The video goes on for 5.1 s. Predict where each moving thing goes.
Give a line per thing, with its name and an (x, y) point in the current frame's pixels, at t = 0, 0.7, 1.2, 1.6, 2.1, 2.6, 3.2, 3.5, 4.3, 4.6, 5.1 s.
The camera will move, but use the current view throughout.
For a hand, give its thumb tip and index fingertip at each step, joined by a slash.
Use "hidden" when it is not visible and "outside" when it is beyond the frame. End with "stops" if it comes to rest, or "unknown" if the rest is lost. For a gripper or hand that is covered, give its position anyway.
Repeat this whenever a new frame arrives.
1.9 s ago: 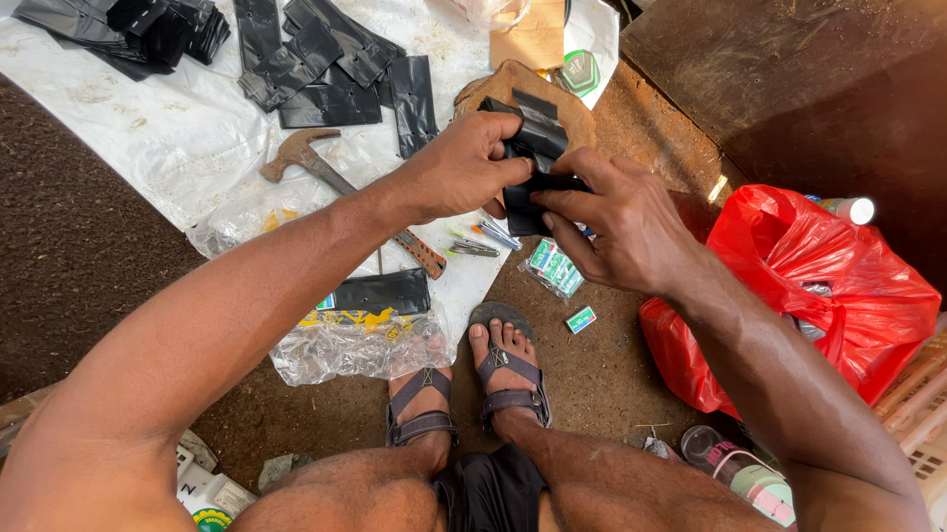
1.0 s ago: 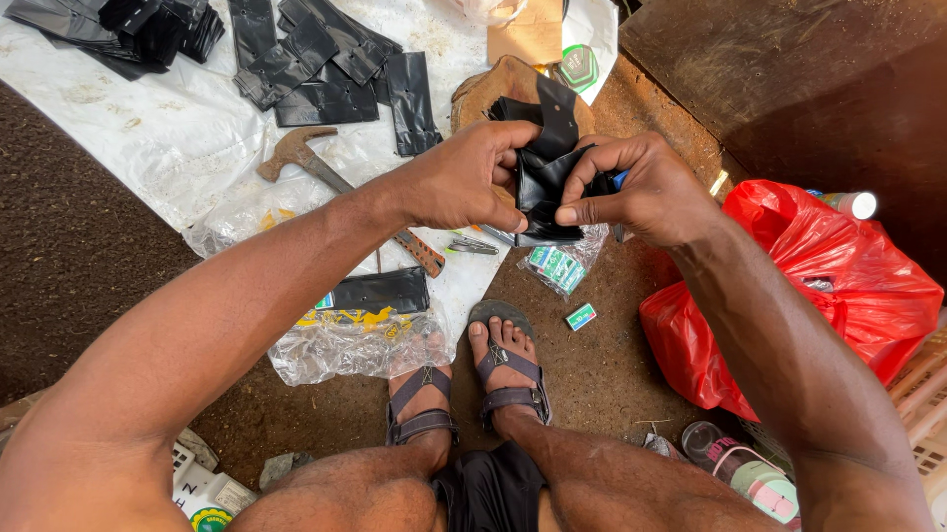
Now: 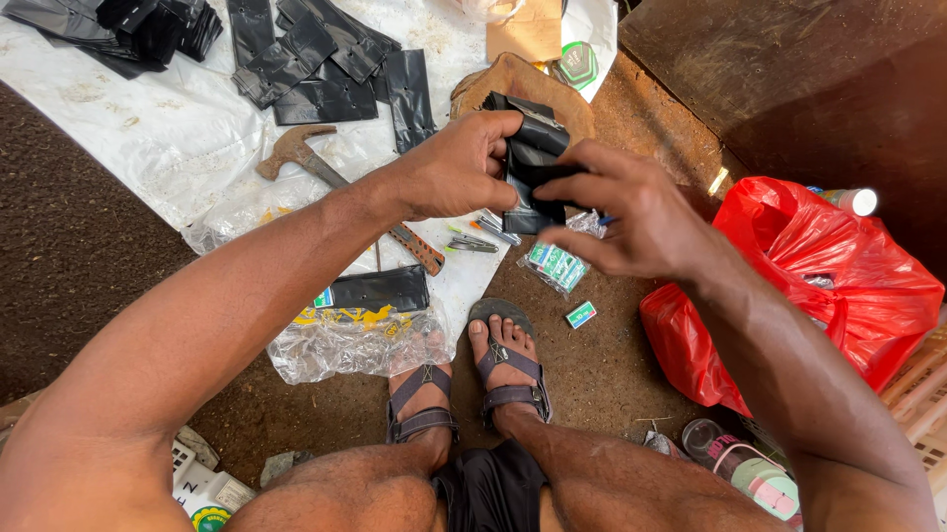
stack of black plastic bags: (533, 163) (539, 164) (542, 153) (543, 150) (542, 151) (544, 149) (542, 148) (541, 146) (529, 157) (534, 155) (513, 158)
small blue stapler: (605, 219) (609, 180) (622, 177) (613, 185) (625, 169) (619, 173) (613, 190) (608, 198) (598, 191) (608, 166) (603, 203)
left hand: (510, 201)/(544, 157) (525, 206)/(553, 159) (530, 209)/(554, 148) (525, 208)/(549, 150) (520, 201)/(544, 151) (536, 211)/(550, 148) (530, 204)/(555, 133) (537, 199)/(556, 129) (533, 177)/(535, 157) (516, 199)/(533, 153) (517, 134)/(515, 155)
right hand: (556, 225)/(549, 195) (553, 217)/(564, 204) (561, 213)/(565, 196) (557, 206)/(567, 196) (569, 189)/(572, 187) (563, 203)/(571, 192) (556, 198)/(570, 182) (555, 201)/(567, 187) (543, 203)/(551, 180) (569, 165)/(576, 164) (554, 181)/(559, 148)

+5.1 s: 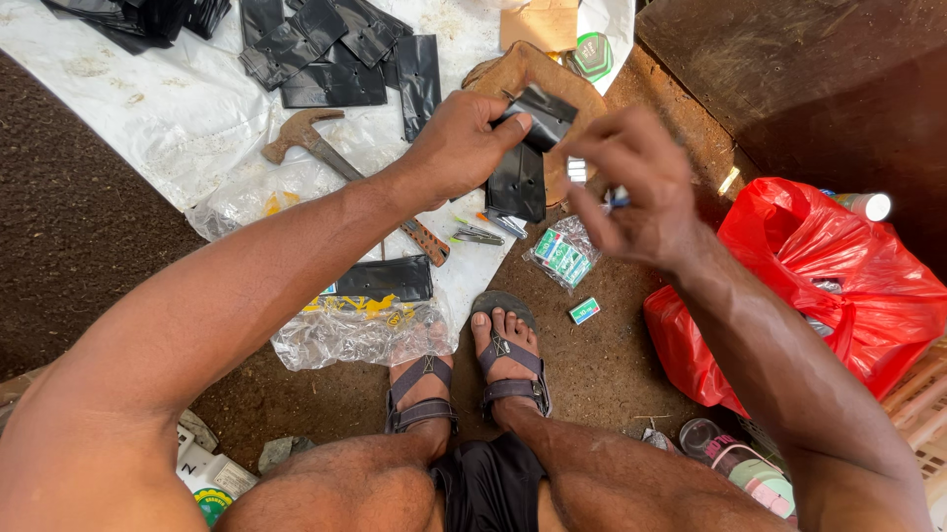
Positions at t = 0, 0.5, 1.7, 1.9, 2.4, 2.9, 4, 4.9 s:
small blue stapler: (616, 197) (593, 183) (573, 202) (585, 184) (581, 182) (609, 153) (596, 160) (582, 185)
left hand: (530, 123)/(527, 145) (529, 152)/(533, 156) (512, 207)/(529, 145) (511, 207)/(528, 142) (509, 208)/(528, 146) (508, 210)/(524, 149) (510, 205)/(530, 149) (517, 216)/(535, 140)
right hand: (566, 172)/(573, 138) (541, 213)/(548, 204) (543, 195)/(531, 187) (546, 197)/(548, 189) (532, 203)/(536, 190) (570, 144)/(560, 127) (546, 187)/(565, 179) (539, 186)/(540, 178)

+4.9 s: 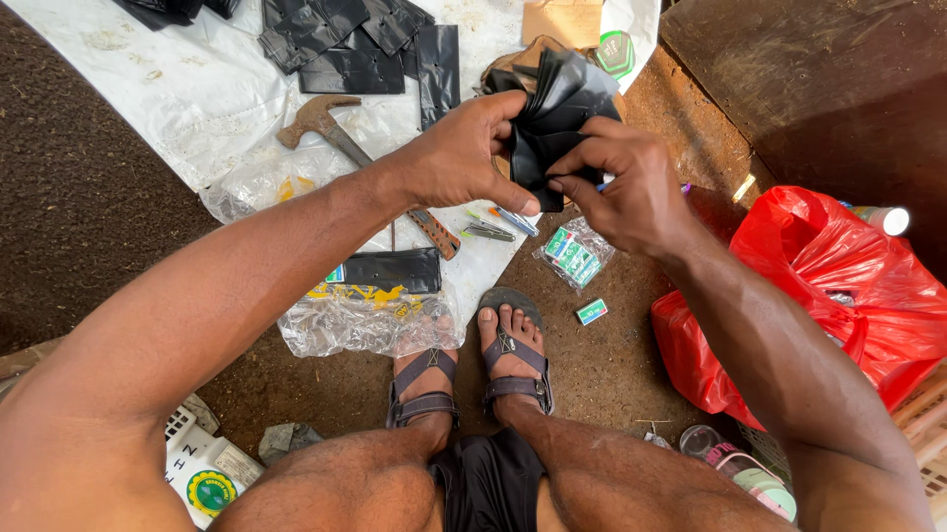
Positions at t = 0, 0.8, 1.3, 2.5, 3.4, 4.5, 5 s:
small blue stapler: (602, 185) (629, 131) (596, 194) (632, 166) (609, 169) (592, 193) (612, 153)
left hand: (534, 213)/(557, 136) (525, 183)/(545, 137) (522, 157)/(545, 127) (513, 179)/(533, 141) (523, 175)/(555, 124) (505, 170)/(542, 118) (519, 181)/(534, 119)
right hand: (558, 183)/(559, 175) (580, 143)/(592, 123) (556, 183)/(550, 173) (582, 138)/(569, 132) (553, 191)/(564, 178) (549, 179)/(542, 155) (570, 140)/(576, 141)

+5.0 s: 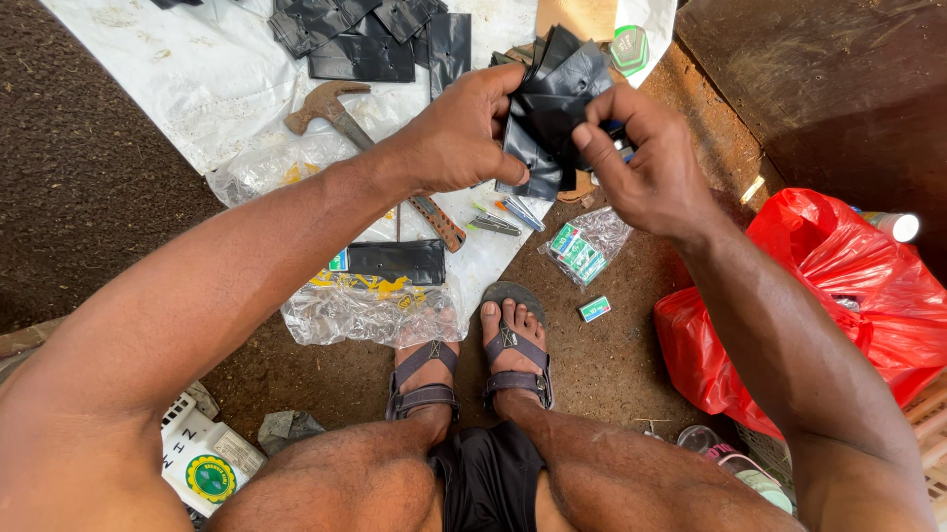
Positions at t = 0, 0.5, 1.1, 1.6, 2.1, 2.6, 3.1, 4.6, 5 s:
stack of black plastic bags: (547, 112) (541, 106) (558, 111) (558, 112) (551, 109) (543, 117) (522, 122) (548, 115) (545, 120)
small blue stapler: (623, 151) (620, 154) (617, 157) (625, 144) (615, 159) (639, 134) (596, 200) hidden (618, 127)
left hand: (528, 177)/(545, 113) (538, 154)/(552, 105) (542, 161)/(562, 125) (545, 192)/(572, 113) (532, 171)/(559, 106) (514, 168)/(549, 120) (532, 114)/(524, 126) (535, 192)/(559, 123) (521, 191)/(551, 128)
right hand: (581, 136)/(587, 137) (559, 178)/(556, 155) (554, 187)/(567, 172) (570, 176)/(583, 165) (557, 169)/(571, 160) (591, 118)/(595, 82) (536, 192)/(544, 156) (550, 171)/(556, 162) (576, 122)/(585, 115)

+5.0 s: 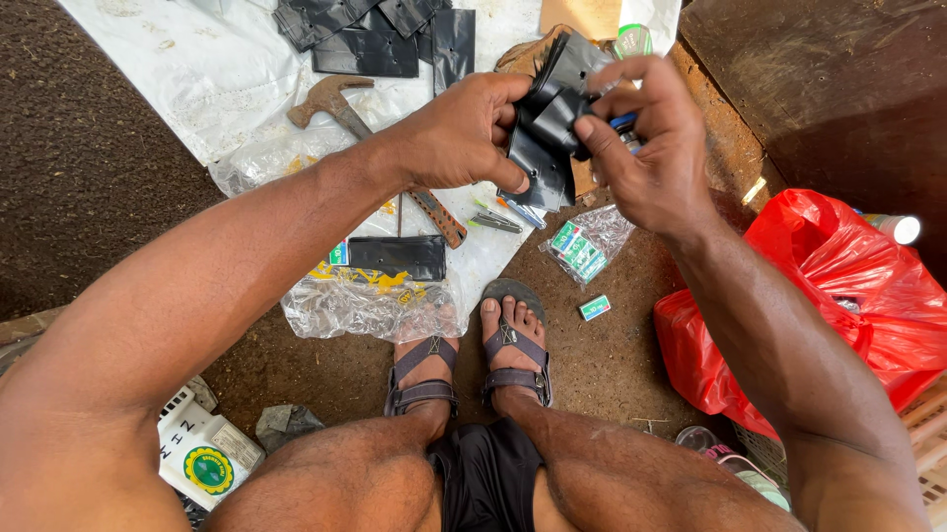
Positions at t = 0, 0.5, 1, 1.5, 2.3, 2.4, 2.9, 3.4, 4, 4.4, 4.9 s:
small blue stapler: (624, 127) (619, 145) (614, 162) (612, 145) hidden hidden hidden (620, 156) (619, 142) hidden hidden
left hand: (526, 189)/(556, 127) (546, 158)/(548, 122) (551, 175)/(560, 137) (523, 186)/(554, 124) (529, 186)/(555, 126) (531, 181)/(555, 122) (534, 168)/(555, 116) (552, 169)/(571, 123) (530, 183)/(563, 118) (533, 175)/(562, 118) (536, 186)/(563, 124)
right hand: (582, 121)/(591, 114) (550, 197)/(556, 173) (554, 191)/(563, 177) (565, 167)/(578, 157) (563, 166)/(564, 155) (567, 159)/(563, 152) (561, 170)/(562, 160) (554, 183)/(569, 171) (565, 162)/(580, 151) (596, 129)/(572, 129) (568, 153)/(569, 151)

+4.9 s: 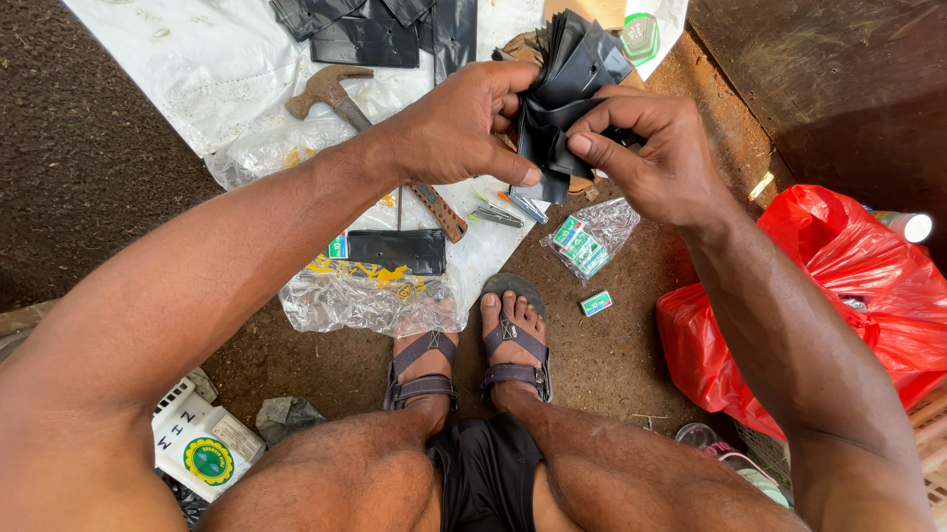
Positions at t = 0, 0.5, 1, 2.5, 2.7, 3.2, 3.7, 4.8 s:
left hand: (539, 180)/(567, 115) (535, 158)/(559, 107) (546, 170)/(569, 112) (527, 194)/(559, 119) (531, 167)/(555, 117) (520, 156)/(541, 117) (522, 131)/(543, 108) (519, 171)/(553, 107)
right hand: (572, 145)/(572, 144) (564, 159)/(564, 150) (556, 172)/(575, 157) (544, 164)/(551, 151) (555, 152)/(556, 146) (568, 123)/(564, 101) (543, 162)/(538, 150) (543, 176)/(542, 157)

